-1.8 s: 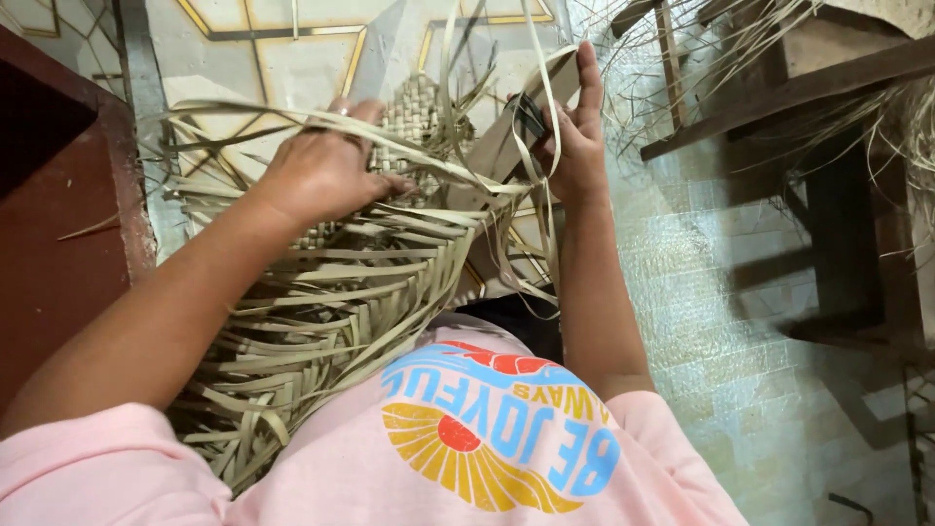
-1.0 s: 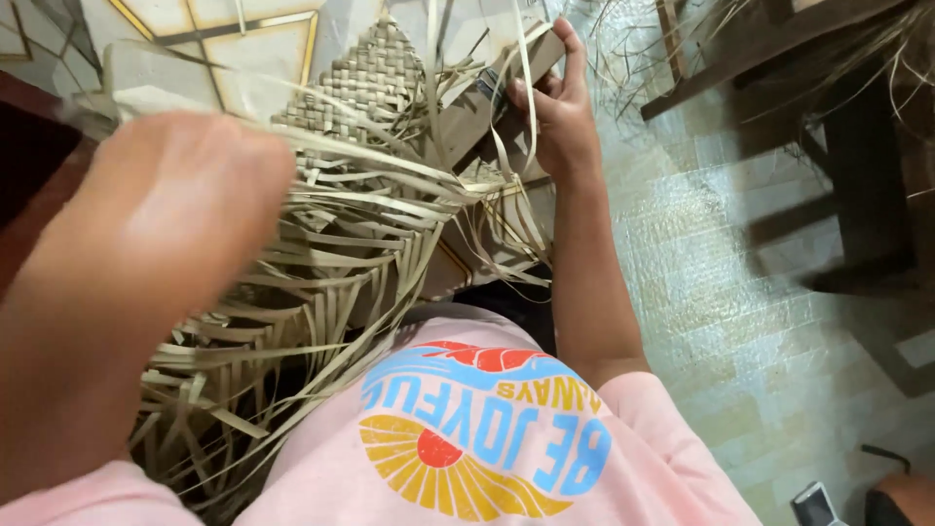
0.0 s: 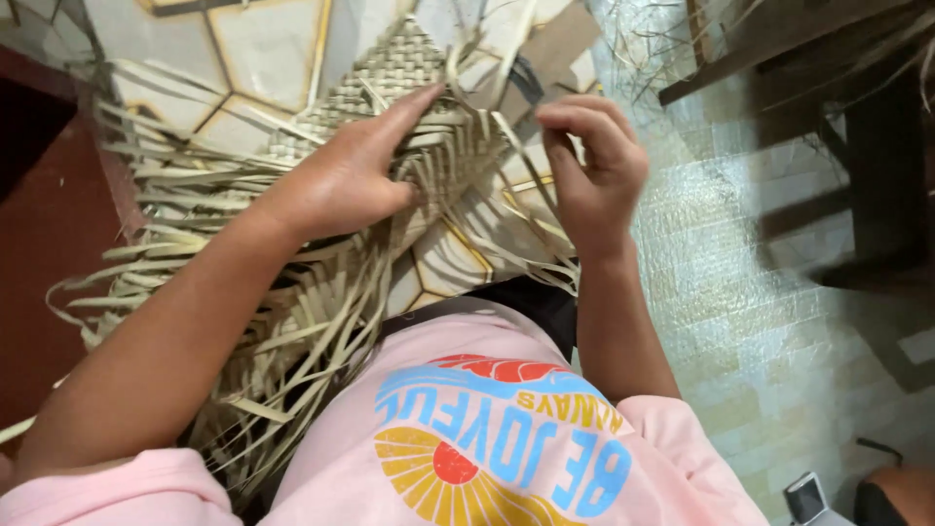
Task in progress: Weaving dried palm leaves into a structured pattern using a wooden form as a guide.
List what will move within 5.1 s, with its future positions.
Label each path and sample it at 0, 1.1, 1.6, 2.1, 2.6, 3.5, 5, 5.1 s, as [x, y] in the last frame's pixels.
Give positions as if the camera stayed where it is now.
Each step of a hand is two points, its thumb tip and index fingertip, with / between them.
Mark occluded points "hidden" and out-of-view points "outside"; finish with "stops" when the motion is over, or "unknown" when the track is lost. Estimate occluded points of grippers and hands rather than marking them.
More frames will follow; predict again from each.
woven palm leaf piece: [314, 270] [315, 321] [321, 311] [328, 310] [299, 282] [278, 288] [295, 300] [310, 305]
flat wooden form with black tape: [523, 82] [491, 92] [499, 87] [499, 87] [499, 87] [496, 98] [488, 94] [488, 94]
left hand: [399, 194]/[444, 83] [422, 223]/[427, 136] [429, 193]/[423, 194] [413, 190]/[399, 164] [410, 220]/[456, 193] [405, 257]/[435, 248] [356, 102]/[369, 119] [413, 148]/[404, 168]
right hand: [546, 126]/[539, 119] [508, 212]/[490, 200] [522, 194]/[508, 190] [513, 201]/[497, 186] [483, 204]/[465, 190] [457, 182]/[469, 175] [473, 167]/[473, 170] [476, 145]/[479, 141]

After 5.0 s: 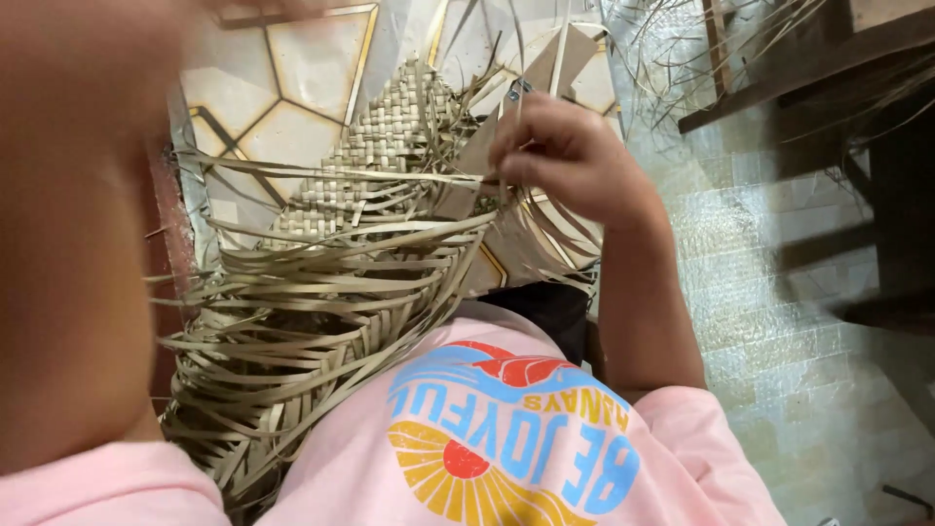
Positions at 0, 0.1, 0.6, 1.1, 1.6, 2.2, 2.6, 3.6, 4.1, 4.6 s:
woven palm leaf piece: [329, 278] [341, 284] [338, 263] [342, 253] [325, 249] [318, 259] [315, 260] [341, 257] [394, 274] [382, 267]
flat wooden form with black tape: [514, 102] [515, 103] [538, 103] [539, 100] [532, 105] [561, 60] [576, 50] [543, 110] [567, 103] [552, 97]
left hand: [402, 98]/[411, 115] [446, 145]/[436, 164] [468, 209]/[481, 212] [475, 218]/[490, 225] [481, 208]/[466, 220] [477, 230]/[473, 260] [482, 235]/[471, 244] [464, 240]/[539, 224] [270, 186]/[316, 215] [253, 294]/[269, 295]
right hand: [497, 168]/[498, 169] [501, 148]/[504, 144] [507, 232]/[509, 227] [520, 220]/[519, 223] [755, 142]/[794, 105] [428, 154]/[429, 142] [436, 124]/[446, 136] outside [862, 192]/[862, 160] [519, 207]/[513, 194]

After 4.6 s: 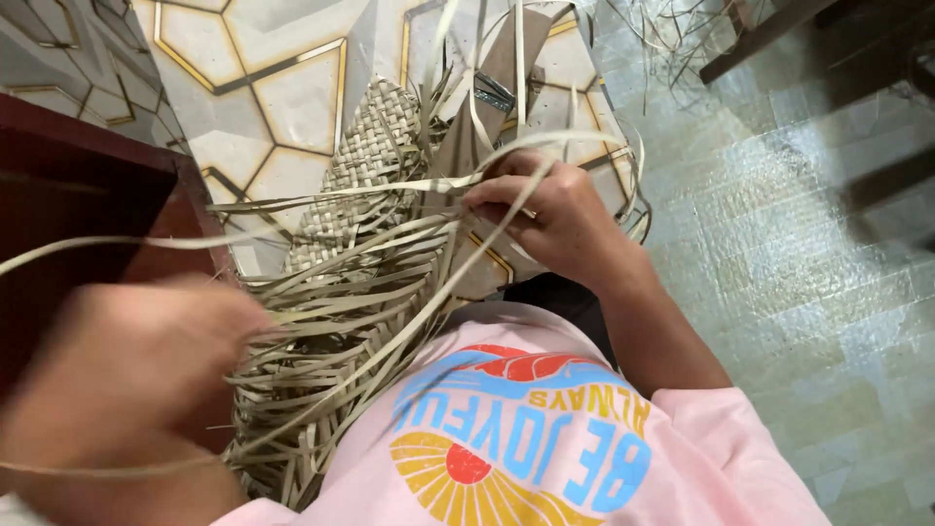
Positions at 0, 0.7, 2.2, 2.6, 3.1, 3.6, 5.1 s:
woven palm leaf piece: [351, 292] [369, 281] [381, 284] [375, 277] [366, 272] [362, 269] [331, 273]
flat wooden form with black tape: [488, 99] [507, 94] [515, 107] [519, 105] [519, 105] [520, 105] [488, 97]
right hand: [475, 213]/[465, 201] [499, 199]/[493, 185] [518, 217]/[517, 219] [552, 280]/[539, 273] [501, 236]/[501, 233] [712, 243]/[719, 217] [455, 202]/[451, 195]

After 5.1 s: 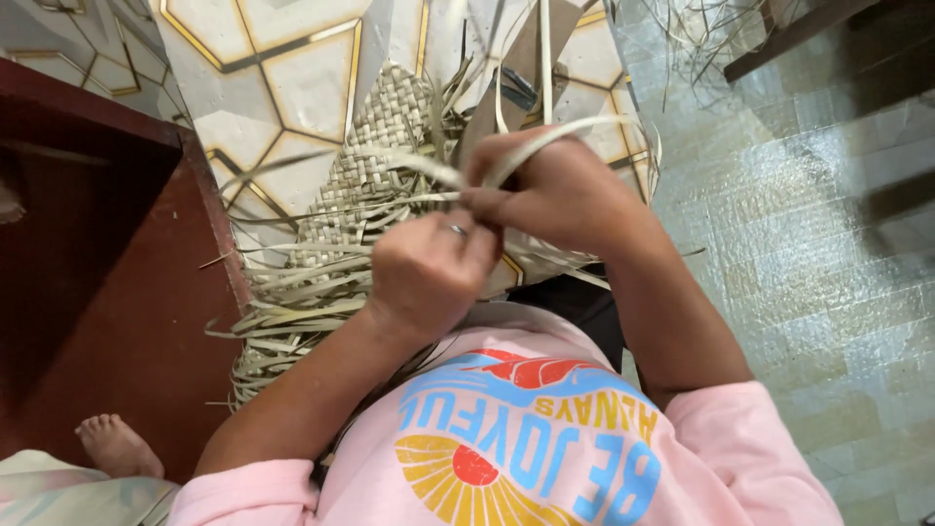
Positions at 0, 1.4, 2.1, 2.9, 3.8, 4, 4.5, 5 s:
woven palm leaf piece: [336, 270] [386, 276] [343, 283] [357, 286] [348, 258] [343, 264] [354, 270] [353, 261]
left hand: [483, 222]/[474, 240] [155, 132]/[174, 141] [491, 192]/[481, 175] [425, 175]/[448, 148] [474, 214]/[464, 233] [480, 209]/[473, 215] [481, 206]/[475, 214] [493, 197]/[485, 209]
right hand: [471, 201]/[467, 193] [573, 195]/[579, 173] [485, 147]/[495, 142] [495, 168]/[483, 154] [529, 194]/[521, 191] [610, 181]/[632, 121] [512, 244]/[534, 241] [511, 230]/[532, 255]

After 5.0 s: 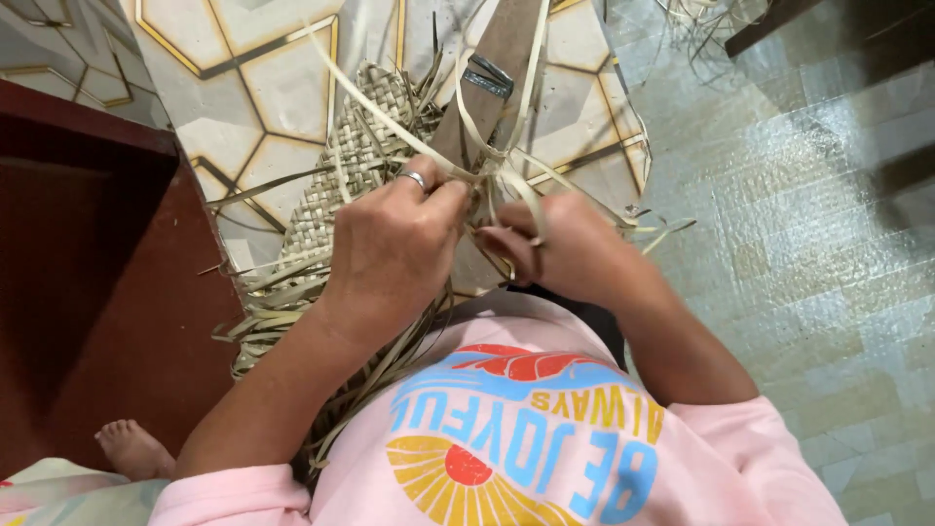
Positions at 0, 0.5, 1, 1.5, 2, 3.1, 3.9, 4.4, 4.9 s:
woven palm leaf piece: [321, 270] [326, 271] [319, 273] [323, 268] [308, 269] [312, 273] [360, 294] [363, 306] [342, 287]
flat wooden form with black tape: [486, 82] [478, 82] [478, 82] [476, 77] [466, 78] [473, 79] stops
left hand: [461, 196]/[454, 208] [467, 199]/[460, 202] [464, 198]/[461, 198] [463, 199]/[450, 218] [460, 195]/[446, 237] [447, 186]/[427, 218] [497, 117]/[432, 116] [510, 190]/[521, 166] [293, 306]/[272, 314]
right hand: [484, 228]/[508, 253] [492, 241]/[490, 233] [653, 157]/[640, 142] [551, 253]/[556, 267] [516, 105]/[496, 30] [493, 169]/[497, 160] [493, 161]/[496, 159] [477, 187]/[477, 171] [446, 195]/[434, 166]

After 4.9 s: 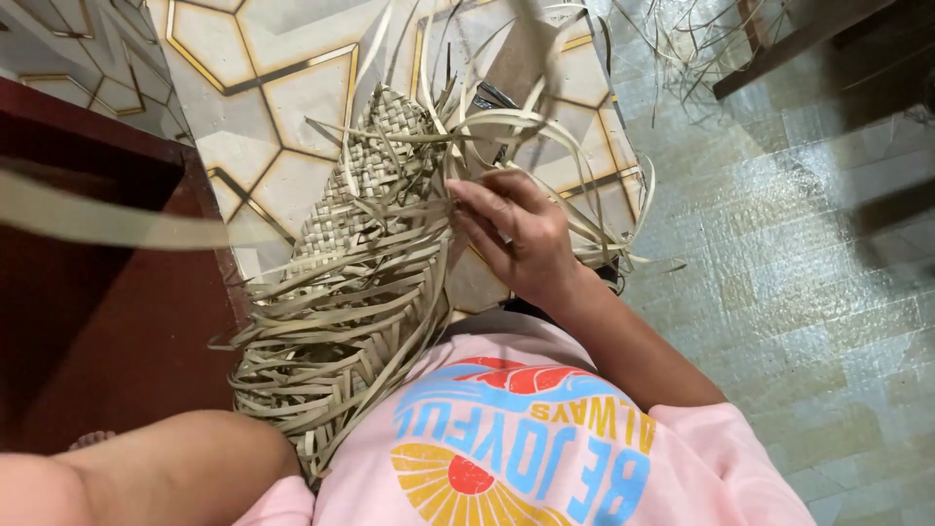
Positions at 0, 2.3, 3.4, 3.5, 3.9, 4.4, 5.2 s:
woven palm leaf piece: [358, 292] [367, 278] [348, 287] [350, 286] [333, 278] [339, 268] [346, 271]
left hand: [335, 297]/[313, 305] [365, 0]/[369, 53] [431, 206]/[435, 214] [448, 208]/[440, 215] [429, 219]/[438, 218] [457, 218]/[455, 221] [474, 215]/[469, 220]
right hand: [460, 212]/[451, 184] [478, 219]/[462, 186] [472, 206]/[468, 174] [474, 203]/[473, 189] [493, 203]/[504, 194] [505, 247]/[502, 242] [485, 245]/[486, 247]

